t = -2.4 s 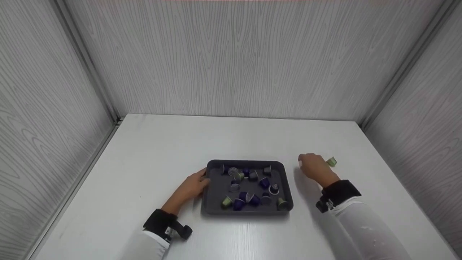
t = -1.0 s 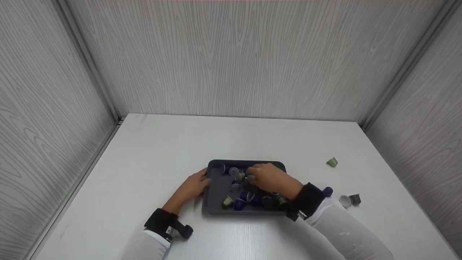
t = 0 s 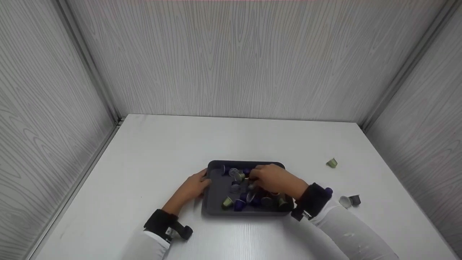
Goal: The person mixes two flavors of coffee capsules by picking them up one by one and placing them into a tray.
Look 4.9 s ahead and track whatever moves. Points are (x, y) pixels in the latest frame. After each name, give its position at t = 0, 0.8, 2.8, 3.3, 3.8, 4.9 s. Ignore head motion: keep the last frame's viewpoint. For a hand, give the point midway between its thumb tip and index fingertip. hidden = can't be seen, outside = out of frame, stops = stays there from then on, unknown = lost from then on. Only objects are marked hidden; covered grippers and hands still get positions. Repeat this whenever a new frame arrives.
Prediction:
right hand: (249, 178) (265, 159) (325, 159) (322, 158) (310, 155) unknown

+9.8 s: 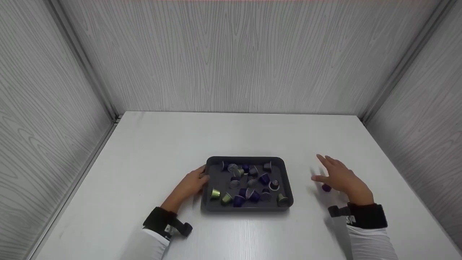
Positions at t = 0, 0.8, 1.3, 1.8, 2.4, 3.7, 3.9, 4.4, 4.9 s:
purple coffee capsule: (326, 188) (328, 183) (328, 181) (325, 175) (305, 165) (293, 172) (293, 172) (290, 165) (287, 162)
right hand: (311, 163) (323, 180) (326, 180) (321, 173) (299, 163) (288, 169) (288, 171) (284, 163) (281, 157)

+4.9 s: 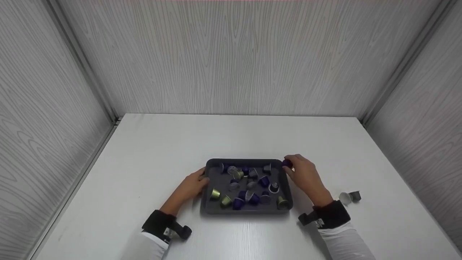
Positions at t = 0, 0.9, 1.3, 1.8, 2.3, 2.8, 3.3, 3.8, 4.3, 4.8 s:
purple coffee capsule: (287, 164) (277, 172) stops
olive coffee capsule with silver lid: (345, 198) (345, 198) (345, 198) (345, 198) (345, 198) hidden hidden hidden (345, 200) (337, 194)
right hand: (281, 160) (272, 169) (273, 169) (272, 169) (276, 165) (293, 169) (314, 177) (329, 188) (342, 197) (344, 193)

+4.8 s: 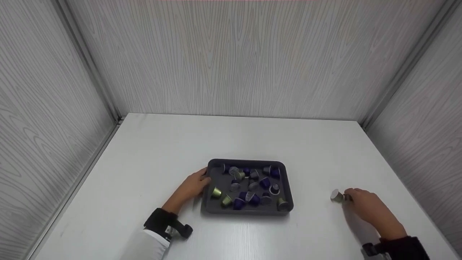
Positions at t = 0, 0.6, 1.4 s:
dark gray coffee capsule: (347, 196) (336, 185) hidden
right hand: (343, 195) (329, 185) unknown

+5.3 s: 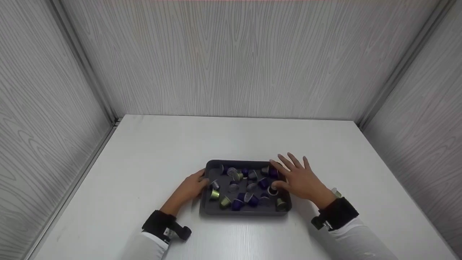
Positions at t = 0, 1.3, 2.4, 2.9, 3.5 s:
olive coffee capsule with silver lid: (336, 193) hidden (317, 181) (305, 173) hidden
right hand: (270, 169) (323, 186) (314, 179) (301, 168) unknown

